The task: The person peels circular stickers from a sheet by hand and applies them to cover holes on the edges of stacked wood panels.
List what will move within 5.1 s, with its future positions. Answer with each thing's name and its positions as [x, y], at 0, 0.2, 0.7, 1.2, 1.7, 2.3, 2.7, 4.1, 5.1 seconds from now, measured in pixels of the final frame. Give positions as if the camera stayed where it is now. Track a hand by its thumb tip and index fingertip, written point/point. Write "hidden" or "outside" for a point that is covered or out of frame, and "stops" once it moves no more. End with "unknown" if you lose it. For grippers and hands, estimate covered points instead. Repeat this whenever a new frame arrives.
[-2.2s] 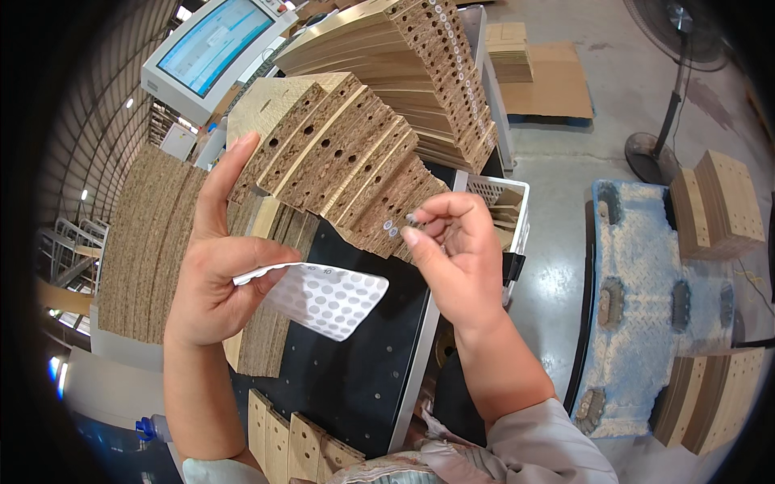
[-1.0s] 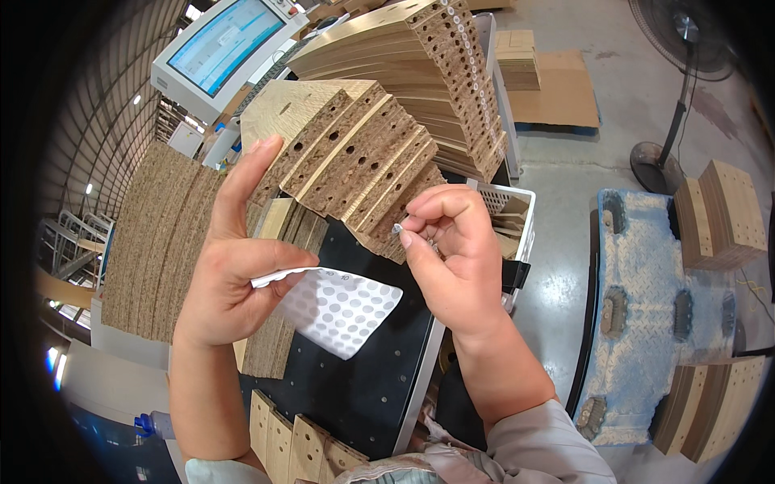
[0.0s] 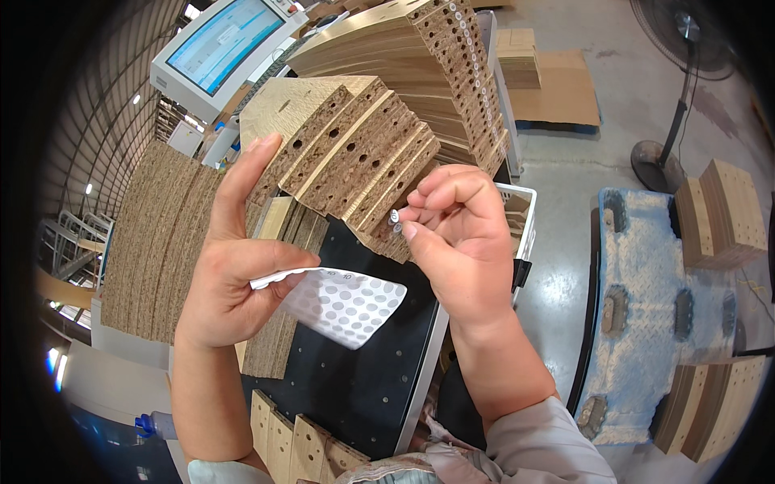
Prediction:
white sheet of round stickers: [340, 304] [340, 311] [339, 309] [338, 307] [341, 313] [323, 316] [322, 309] [326, 463] [346, 467]
right hand: [404, 230]/[427, 205] [397, 228]/[410, 201] [398, 216]/[393, 196] [399, 208]/[393, 184] [419, 240]/[408, 213] [413, 269]/[406, 205] [425, 270]/[414, 207] [332, 446]/[290, 428] [338, 442]/[300, 433]

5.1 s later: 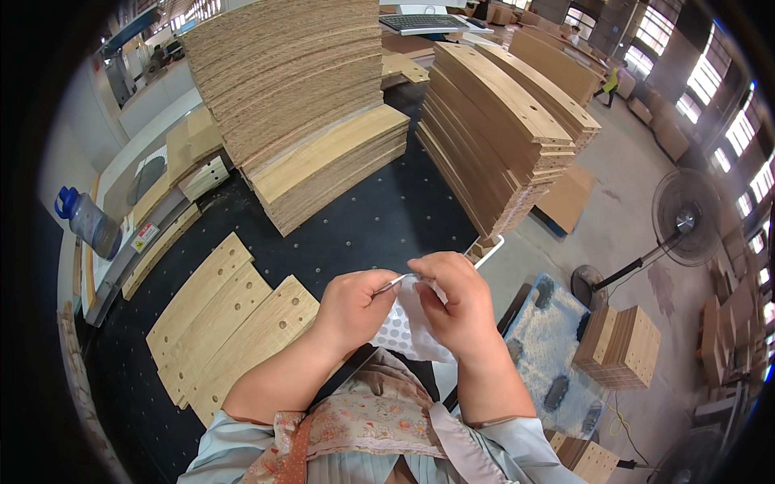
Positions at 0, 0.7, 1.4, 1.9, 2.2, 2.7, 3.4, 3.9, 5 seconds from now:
white sheet of round stickers: [404, 319] [396, 315] [390, 310] [389, 308] [388, 307] [390, 305] [391, 292] [410, 246] [485, 200]
small round stickers: hidden hidden hidden hidden hidden hidden hidden [442, 263] [534, 181]
left hand: [394, 288]/[398, 283] [388, 283]/[391, 281] [386, 274]/[390, 280] [386, 273]/[389, 280] [385, 273]/[389, 278] [387, 273]/[390, 276] [381, 266]/[383, 267] [380, 264]/[397, 254] [485, 166]/[498, 169]
right hand: [425, 289]/[416, 264] [416, 285]/[403, 264] [410, 282]/[399, 266] [409, 280]/[399, 264] [409, 278]/[400, 265] [400, 278]/[403, 266] [410, 271]/[412, 266] [454, 257]/[452, 251] [535, 184]/[535, 184]

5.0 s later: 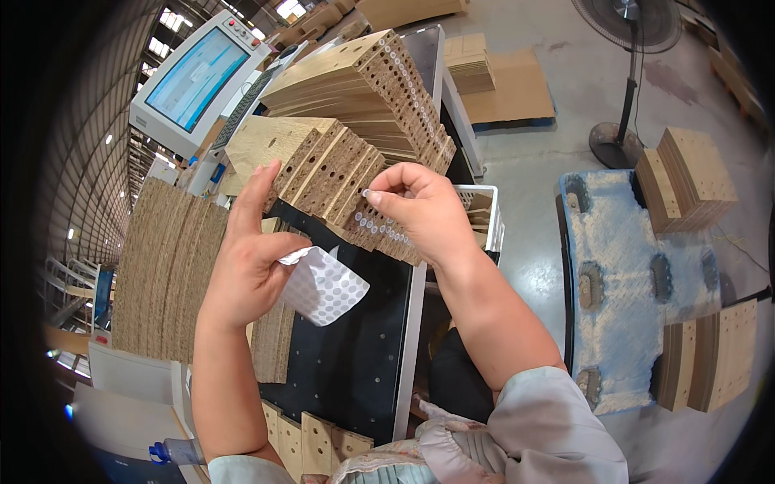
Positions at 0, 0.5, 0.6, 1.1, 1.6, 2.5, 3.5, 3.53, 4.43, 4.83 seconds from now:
small round stickers: [366, 194] [356, 202] [356, 202] [359, 201] [349, 200] [345, 193] [344, 194] [345, 193] [351, 187] [352, 188]
left hand: [291, 257]/[303, 246] [288, 258]/[305, 246] [291, 258]/[305, 248] [295, 258]/[307, 247] [295, 258]/[310, 247] [295, 257]/[312, 246] [298, 255]/[315, 246] [299, 256]/[315, 245] [306, 252]/[316, 247] [307, 251]/[317, 247]
right hand: [369, 196]/[373, 192] [360, 204]/[365, 201] [361, 204]/[367, 201] [362, 200]/[371, 183] [353, 199]/[360, 190] [348, 191]/[356, 166] [352, 192]/[345, 184] [352, 192]/[344, 183] [355, 187]/[353, 173] [359, 190]/[355, 169]

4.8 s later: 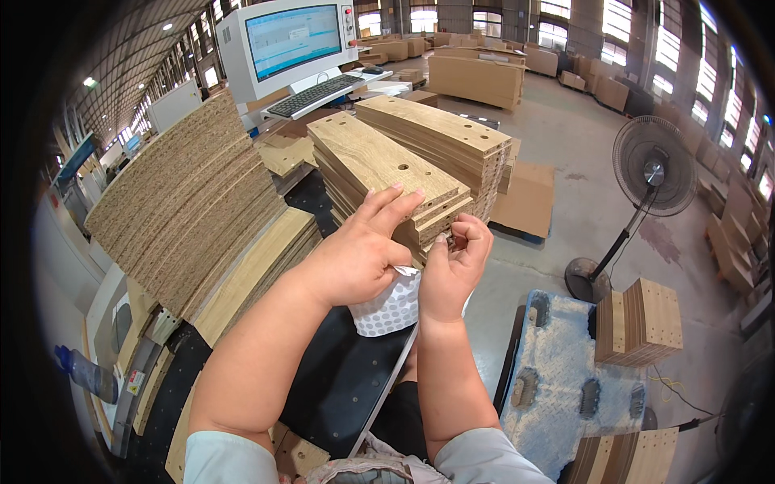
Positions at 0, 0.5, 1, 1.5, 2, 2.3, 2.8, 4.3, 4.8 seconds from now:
white sheet of round stickers: [386, 302] [387, 308] [385, 315] [388, 311] [387, 316] [402, 306] [344, 423] [210, 476] [228, 480]
left hand: [383, 265]/[397, 267] [384, 267]/[405, 266] [386, 267]/[404, 267] [388, 268]/[405, 266] [393, 269]/[409, 266] [412, 262]/[423, 255] [319, 402]/[323, 391] [195, 478]/[201, 474] outside/[220, 483]
right hand: [441, 241]/[454, 226] [453, 241]/[457, 234] [450, 242]/[452, 238] [451, 237]/[480, 208] [449, 234]/[472, 188] [483, 228]/[505, 186] [381, 421]/[376, 377] [278, 427]/[269, 394] [295, 403]/[290, 386]

